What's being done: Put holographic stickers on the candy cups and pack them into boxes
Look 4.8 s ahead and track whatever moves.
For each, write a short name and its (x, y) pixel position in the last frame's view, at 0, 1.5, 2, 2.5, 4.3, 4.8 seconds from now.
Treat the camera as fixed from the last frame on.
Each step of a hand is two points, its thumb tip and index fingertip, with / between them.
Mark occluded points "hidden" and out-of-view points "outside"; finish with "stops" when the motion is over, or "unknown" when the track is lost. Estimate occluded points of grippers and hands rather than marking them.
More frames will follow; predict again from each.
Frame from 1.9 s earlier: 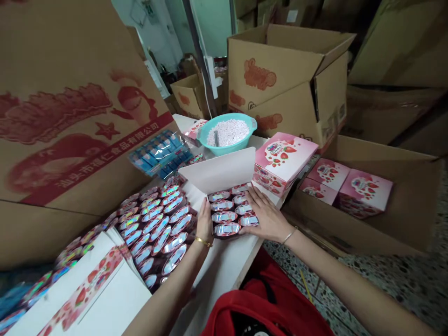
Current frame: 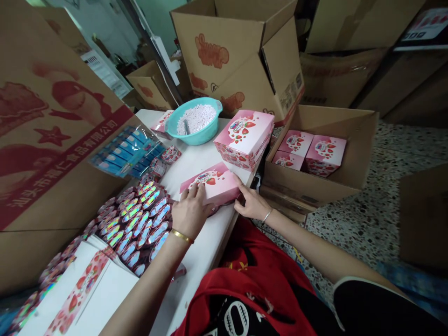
pink strawberry display box: (211, 188) (194, 191) (237, 122) hidden (237, 131) (237, 131)
pink strawberry display box: (83, 291) (83, 291) (83, 291) (83, 291) (104, 304) (153, 307)
left hand: (214, 201)/(205, 183) (180, 205)/(175, 196) (250, 157)/(238, 138) outside (9, 332)/(34, 323) (118, 328)/(71, 305)
right hand: (238, 201)/(233, 172) (221, 182)/(223, 161) unknown

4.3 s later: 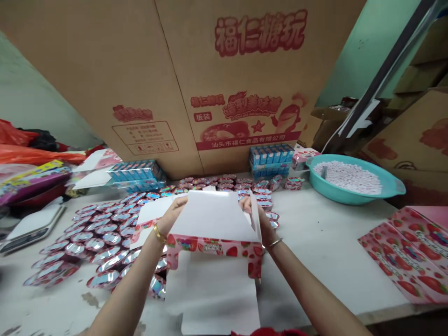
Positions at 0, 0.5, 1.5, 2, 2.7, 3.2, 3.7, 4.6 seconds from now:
pink strawberry display box: (214, 233) (226, 273) (224, 264) (259, 230) (365, 264) (333, 252) (334, 246) (331, 241)
bunch of foil-topped candy cups: (294, 184) (294, 184) (294, 184) (294, 184) (294, 184) (293, 180) (283, 172) (344, 247)
left hand: (199, 202)/(198, 206) (214, 261)/(217, 218) (219, 267)/(199, 225) unknown
right hand: (253, 201)/(245, 212) (245, 262)/(241, 221) (246, 266)/(257, 223) outside/(238, 260) (403, 264)/(397, 264) (379, 283)/(363, 269) (371, 280)/(379, 260) (368, 279)/(372, 254)

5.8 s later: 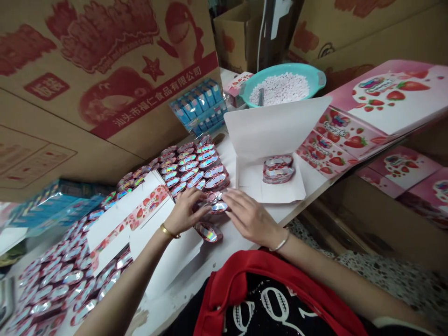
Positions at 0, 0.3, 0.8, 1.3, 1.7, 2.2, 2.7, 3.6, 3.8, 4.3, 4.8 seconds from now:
pink strawberry display box: (270, 168) (270, 168) (270, 168) (270, 168) (270, 168) (270, 168) (270, 168) (264, 162) (263, 163) (268, 160) (262, 163)
bunch of foil-topped candy cups: (216, 203) (215, 203) (211, 204) (212, 205) (212, 205) (212, 204) (211, 204) (244, 183) (257, 167) (258, 162) (252, 159)
left hand: (210, 207)/(208, 200) (209, 201)/(207, 206) (202, 197)/(200, 202) (201, 197)/(199, 202) (202, 196)/(200, 202) (198, 197)/(204, 190) (201, 206)/(208, 195) (246, 195)/(241, 171) (258, 177)/(252, 159) (252, 167)/(254, 152) (226, 182)/(220, 161)
right hand: (230, 213)/(220, 198) (219, 217)/(217, 193) (216, 220)/(215, 201) (217, 219)/(217, 200) (218, 217)/(214, 201) (216, 218)/(215, 201) (218, 218)/(214, 200) (300, 175)/(296, 165) (297, 176)/(292, 163) (299, 176)/(295, 161) (267, 174)/(270, 155)

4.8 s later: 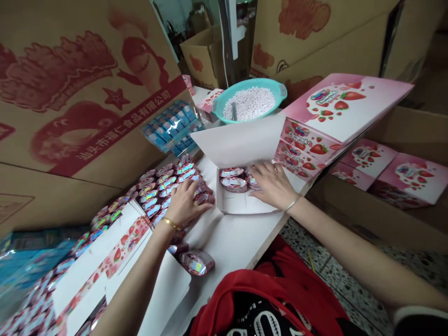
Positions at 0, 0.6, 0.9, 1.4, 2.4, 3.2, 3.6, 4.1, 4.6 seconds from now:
bunch of foil-topped candy cups: (202, 194) (200, 192) (245, 197) (238, 193) stops
bunch of foil-topped candy cups: (188, 173) (188, 173) (188, 173) (191, 180) (195, 193) (267, 186) (264, 187) (261, 190) (261, 190)
left hand: (211, 203)/(202, 181) (206, 204)/(200, 175) (252, 207)/(248, 187) (210, 206)/(202, 184) (200, 204)/(184, 183) (268, 201)/(269, 176) (267, 200)/(264, 186) (254, 204)/(249, 179) (211, 177)/(220, 172)
right hand: (250, 188)/(250, 168) (255, 184)/(252, 168) (276, 187)/(271, 161) (265, 182)/(267, 158) (248, 203)/(245, 194) (281, 202)/(274, 195) (281, 200)/(277, 197) (282, 195)/(289, 171) (262, 203)/(265, 166)

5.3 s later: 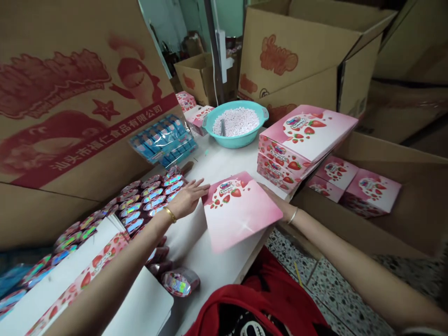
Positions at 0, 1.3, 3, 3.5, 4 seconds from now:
pink strawberry display box: (238, 207) (246, 201) (249, 209) (374, 105) (260, 180)
left hand: (202, 197)/(210, 196) (230, 215)/(224, 194) unknown
right hand: (255, 198)/(247, 187) (264, 216)/(267, 181) (258, 206)/(267, 175) (405, 59)/(393, 48) (167, 261)/(156, 248)

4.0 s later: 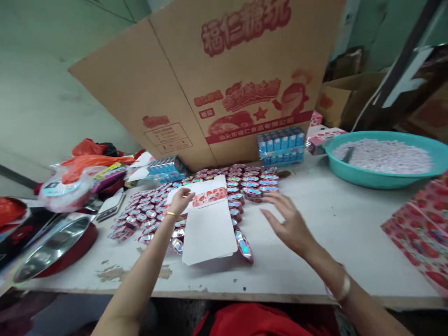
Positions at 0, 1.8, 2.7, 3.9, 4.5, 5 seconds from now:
pink strawberry display box: (206, 217) (198, 212) (208, 229) (262, 191) (333, 247) (326, 255)
left hand: (198, 192)/(194, 192) (178, 185)/(184, 191) (196, 217)/(183, 195) (243, 196)/(246, 178) (253, 200)/(255, 179) (254, 197)/(254, 182)
right hand: (266, 210)/(262, 199) (215, 178)/(216, 187) (211, 232)/(212, 201) (248, 221)/(219, 190) (282, 241)/(288, 253) (361, 247)/(354, 245)

